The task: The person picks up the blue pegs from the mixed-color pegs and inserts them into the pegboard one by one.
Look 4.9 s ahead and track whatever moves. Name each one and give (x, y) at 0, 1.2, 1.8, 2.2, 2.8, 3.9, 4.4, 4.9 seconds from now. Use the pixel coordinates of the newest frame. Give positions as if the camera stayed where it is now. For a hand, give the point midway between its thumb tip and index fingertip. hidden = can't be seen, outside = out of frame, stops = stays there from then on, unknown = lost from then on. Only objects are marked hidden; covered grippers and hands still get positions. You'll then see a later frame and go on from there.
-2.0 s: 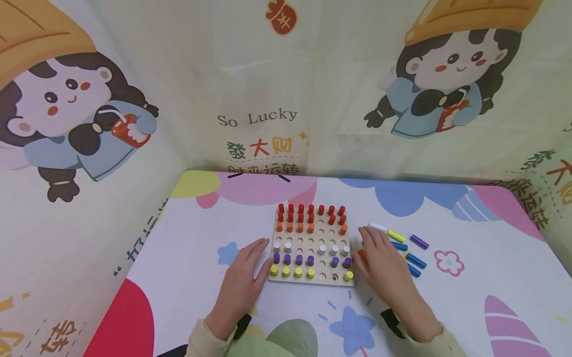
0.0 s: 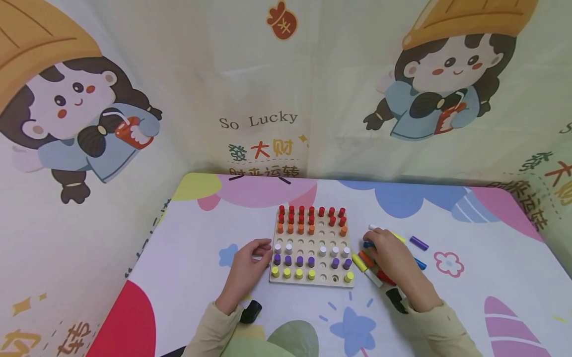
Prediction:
blue peg: (368, 245) (368, 243) (368, 241) (367, 240) (365, 239) (355, 234) (345, 232) (337, 231)
right hand: (367, 251) (365, 249) (365, 249) (364, 249) (362, 247) (352, 241) (342, 240) (333, 239)

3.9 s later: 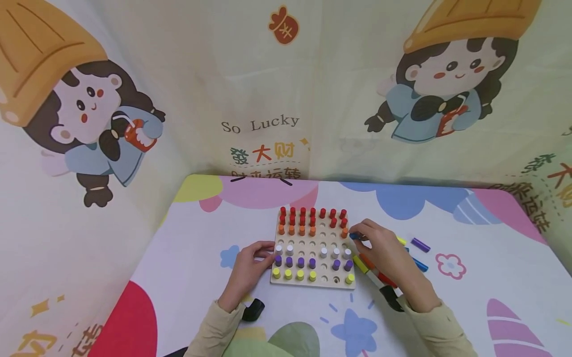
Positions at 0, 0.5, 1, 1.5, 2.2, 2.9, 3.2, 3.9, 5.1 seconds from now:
blue peg: (356, 236) (346, 234) (338, 232) (329, 233) (319, 232) (306, 233) (301, 234) (292, 234) (283, 238)
right hand: (353, 243) (343, 241) (334, 240) (327, 240) (315, 238) (303, 239) (299, 239) (290, 238) (279, 243)

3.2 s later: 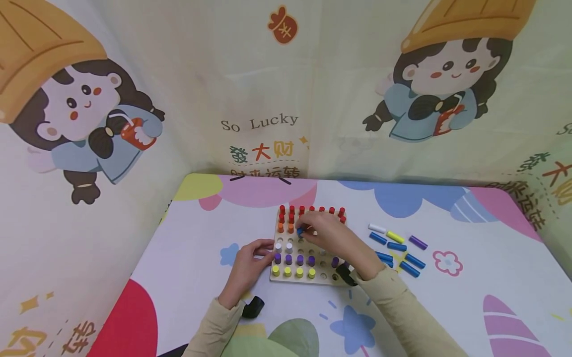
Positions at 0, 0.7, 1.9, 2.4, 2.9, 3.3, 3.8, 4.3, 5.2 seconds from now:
blue peg: (300, 232) (292, 232) (282, 236) stops
right hand: (299, 237) (289, 236) (279, 241) (278, 243) (277, 243) (277, 242) (282, 241) (292, 241) (310, 242)

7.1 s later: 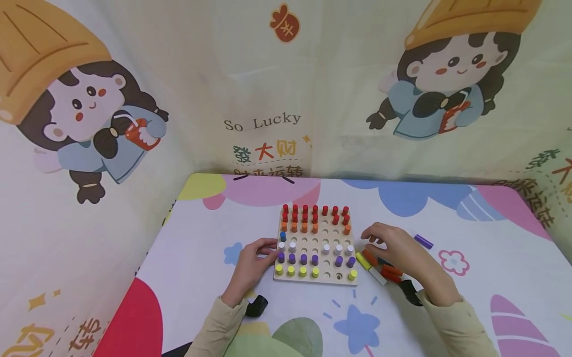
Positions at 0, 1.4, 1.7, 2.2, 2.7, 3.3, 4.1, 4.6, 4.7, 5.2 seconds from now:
blue peg: (387, 255) (387, 255) (387, 255) (384, 255) (382, 251) (380, 244) (371, 239) (361, 234) (359, 233) (349, 230)
right hand: (366, 249) (386, 259) (386, 260) (384, 260) (383, 259) (379, 252) (370, 247) (360, 240) (358, 239) (348, 237)

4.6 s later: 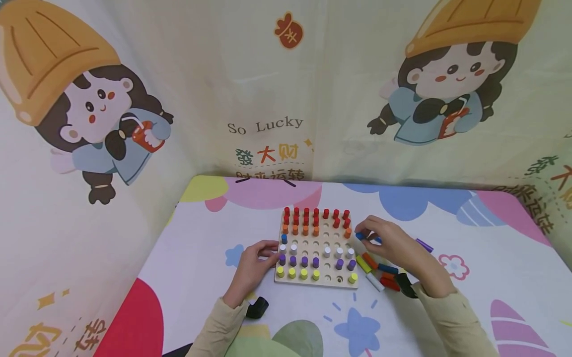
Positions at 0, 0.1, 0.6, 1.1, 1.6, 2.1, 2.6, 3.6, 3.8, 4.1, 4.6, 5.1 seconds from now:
blue peg: (361, 236) (359, 235) (350, 232) (341, 231) (335, 231) (329, 231) (324, 230) (312, 232) (309, 233) (305, 233) (301, 233) (297, 235)
right hand: (361, 243) (358, 242) (349, 239) (341, 237) (335, 238) (329, 238) (322, 237) (309, 239) (307, 239) (303, 239) (298, 239) (295, 240)

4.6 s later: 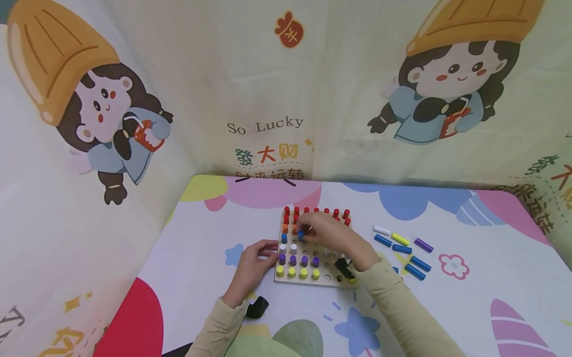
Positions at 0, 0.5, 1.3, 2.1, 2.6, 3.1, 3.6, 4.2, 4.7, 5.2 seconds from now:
right hand: (298, 240) (296, 241) (293, 243) (292, 242) (297, 240) (303, 243) (312, 242) (328, 241) (340, 240) (354, 239)

